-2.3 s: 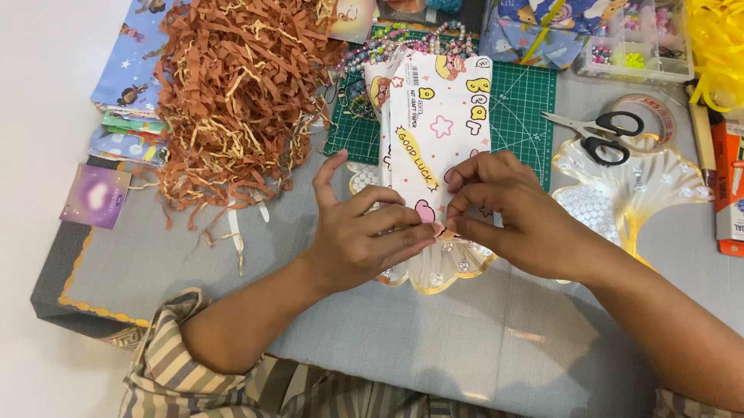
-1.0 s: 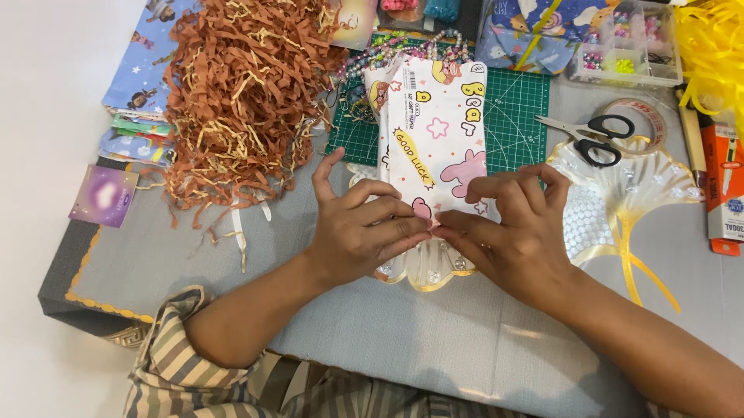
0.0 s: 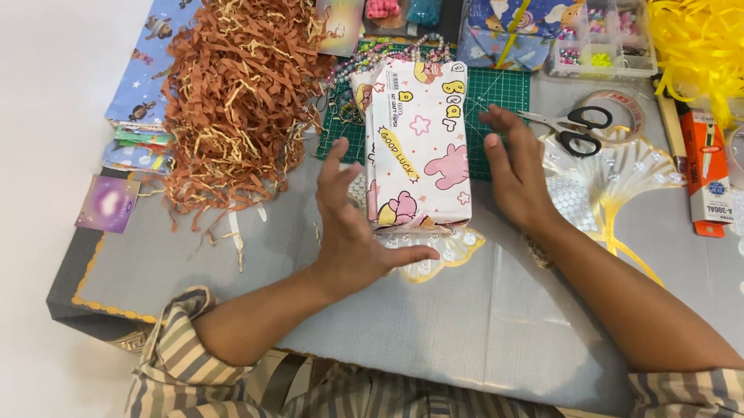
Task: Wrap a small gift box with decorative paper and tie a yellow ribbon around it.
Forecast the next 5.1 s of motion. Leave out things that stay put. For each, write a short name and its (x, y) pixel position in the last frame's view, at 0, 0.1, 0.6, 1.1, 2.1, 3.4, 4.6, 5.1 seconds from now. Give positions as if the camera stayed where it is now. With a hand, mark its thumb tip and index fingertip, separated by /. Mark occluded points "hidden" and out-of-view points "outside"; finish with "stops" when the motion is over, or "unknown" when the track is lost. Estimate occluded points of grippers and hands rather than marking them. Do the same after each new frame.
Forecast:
gift box wrapped in white cartoon paper: (420, 145) (420, 145) (417, 138) (420, 136) (440, 218) (432, 152) (421, 139) (421, 135)
left hand: (438, 255)/(357, 170) (441, 258)/(366, 179) (390, 210)/(328, 120) (440, 241)/(351, 126) (350, 231)/(315, 269) (432, 187)/(372, 119) (406, 194)/(356, 109) (406, 198)/(354, 124)
right hand: (491, 139)/(491, 107) (485, 141)/(479, 110) (497, 147)/(478, 118) (478, 154)/(479, 122) (517, 166)/(478, 171) (468, 192)/(480, 125) (453, 203)/(477, 136) (434, 215)/(436, 198)

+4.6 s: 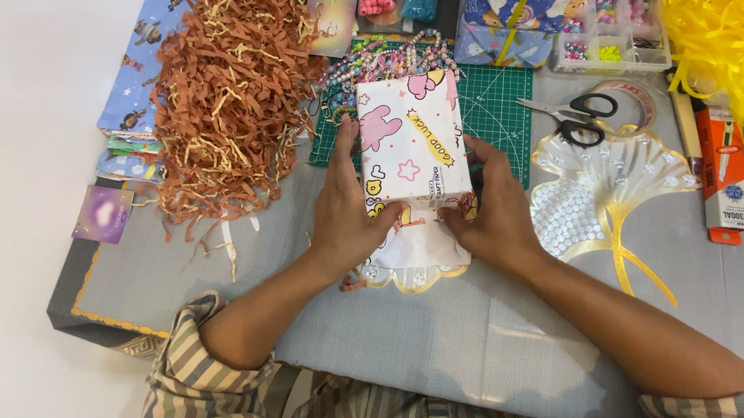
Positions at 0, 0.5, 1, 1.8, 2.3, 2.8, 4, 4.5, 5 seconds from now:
gift box wrapped in white cartoon paper: (413, 145) (413, 141) (414, 140) (413, 141) (413, 140) (412, 142) (424, 132) stops
left hand: (399, 202)/(343, 116) (399, 206)/(344, 130) (393, 218)/(344, 201) (371, 254)/(347, 177) (370, 263)/(346, 187) (369, 258)/(353, 194) (385, 202)/(367, 212) (384, 210)/(371, 218) (377, 190)/(364, 208)
right hand: (448, 211)/(472, 141) (428, 225)/(428, 209) (410, 241)/(414, 210) (403, 250)/(401, 211) (406, 250)/(402, 211) (403, 250)/(398, 209) (400, 255)/(397, 198) (397, 266)/(400, 202) (396, 267)/(402, 201)

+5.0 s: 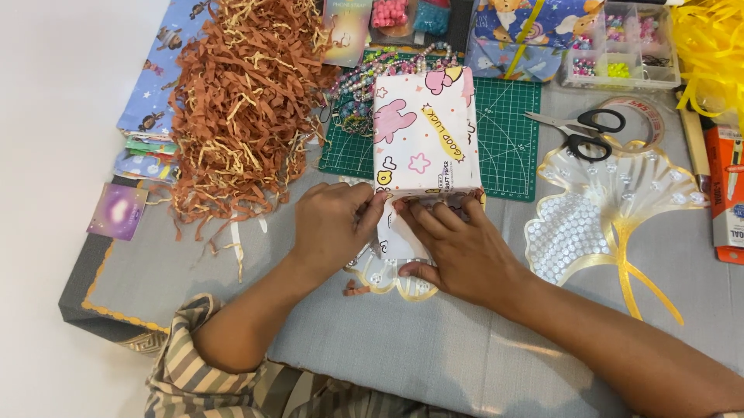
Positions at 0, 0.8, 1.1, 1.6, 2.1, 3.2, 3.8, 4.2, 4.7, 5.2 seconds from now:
left hand: (381, 196)/(368, 213) (372, 217)/(387, 213) (375, 217)/(384, 219) (377, 215)/(382, 217) (395, 222)/(393, 224) (412, 215)/(403, 203) (415, 208)/(406, 197) (419, 203)/(412, 197) (422, 190)/(365, 138) (411, 210)/(365, 138)
right hand: (397, 273)/(405, 208) (397, 273)/(403, 208) (397, 273)/(404, 208) (397, 273)/(405, 210) (399, 270)/(406, 212) (412, 234)/(426, 238) (428, 218)/(436, 201) (447, 189)/(440, 158) (408, 215)/(440, 159) (416, 209)/(440, 159)

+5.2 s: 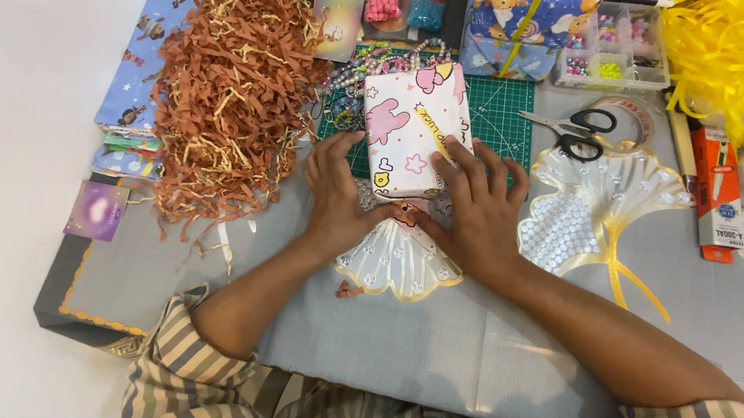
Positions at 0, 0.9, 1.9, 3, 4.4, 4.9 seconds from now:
left hand: (406, 210)/(359, 135) (412, 196)/(344, 134) (410, 216)/(379, 195) (417, 241)/(410, 220) (408, 248)/(403, 246) (407, 257)/(413, 241)
right hand: (412, 209)/(437, 158) (422, 254)/(439, 160) (414, 217)/(435, 168) (479, 238)/(454, 224) (420, 223)/(420, 206) (421, 235)/(423, 221)

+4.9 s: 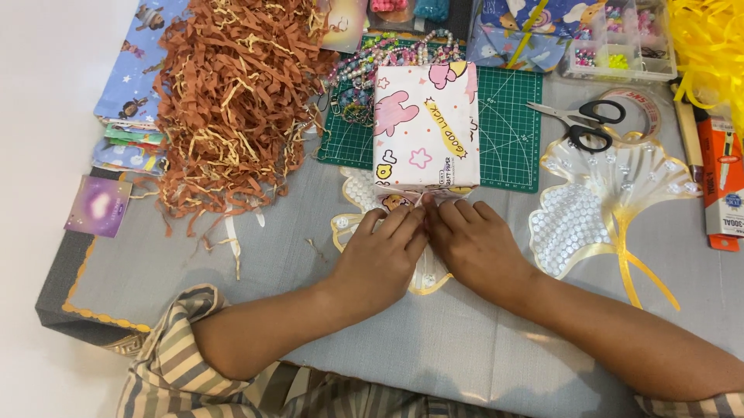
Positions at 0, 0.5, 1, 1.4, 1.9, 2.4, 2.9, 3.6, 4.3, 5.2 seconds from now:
left hand: (417, 250)/(422, 234) (404, 259)/(423, 225) (405, 256)/(420, 208) (422, 251)/(432, 197) (425, 260)/(427, 201) (424, 257)/(424, 209) (419, 249)/(417, 225) (418, 244)/(423, 231) (428, 255)/(421, 211) (426, 241)/(417, 227)
right hand: (430, 227)/(432, 213) (427, 228)/(428, 210) (426, 223)/(421, 201) (448, 194)/(497, 146) (458, 180)/(476, 153) (448, 218)/(455, 214) (448, 228)/(436, 226) (448, 230)/(438, 228) (448, 223)/(432, 222) (443, 232)/(424, 214)

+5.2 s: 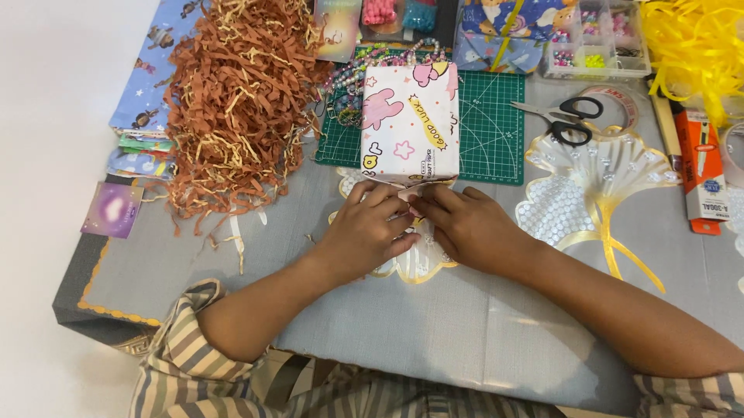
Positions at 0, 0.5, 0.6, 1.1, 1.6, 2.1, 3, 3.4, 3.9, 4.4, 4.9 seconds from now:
black-handled scissors: (557, 116) (557, 116) (557, 116) (557, 116) (557, 116) (557, 115) (535, 222) (506, 283) (484, 302) (478, 304) (477, 302)
narrow roll of clear tape: (606, 110) (606, 110) (606, 110) (606, 110) (606, 110) (596, 102) (549, 178) (503, 228) (492, 246) (487, 250) (486, 250)
left hand: (418, 233)/(409, 220) (414, 178)/(414, 164) (402, 128)/(402, 92) (434, 101)/(409, 81) (426, 92)/(408, 80) (389, 203)/(401, 168) (417, 215)/(423, 195) (447, 240)/(451, 216) (449, 256)/(454, 248) (443, 245)/(445, 268) (443, 258)/(441, 261)
right hand: (433, 224)/(415, 208) (437, 248)/(424, 219) (437, 248)/(424, 217) (437, 249)/(424, 211) (458, 225)/(458, 221) (568, 135)/(579, 103) (538, 224)/(539, 244) (532, 294)/(513, 292) (518, 317)/(503, 291) (514, 321)/(504, 306) (513, 321)/(508, 312)

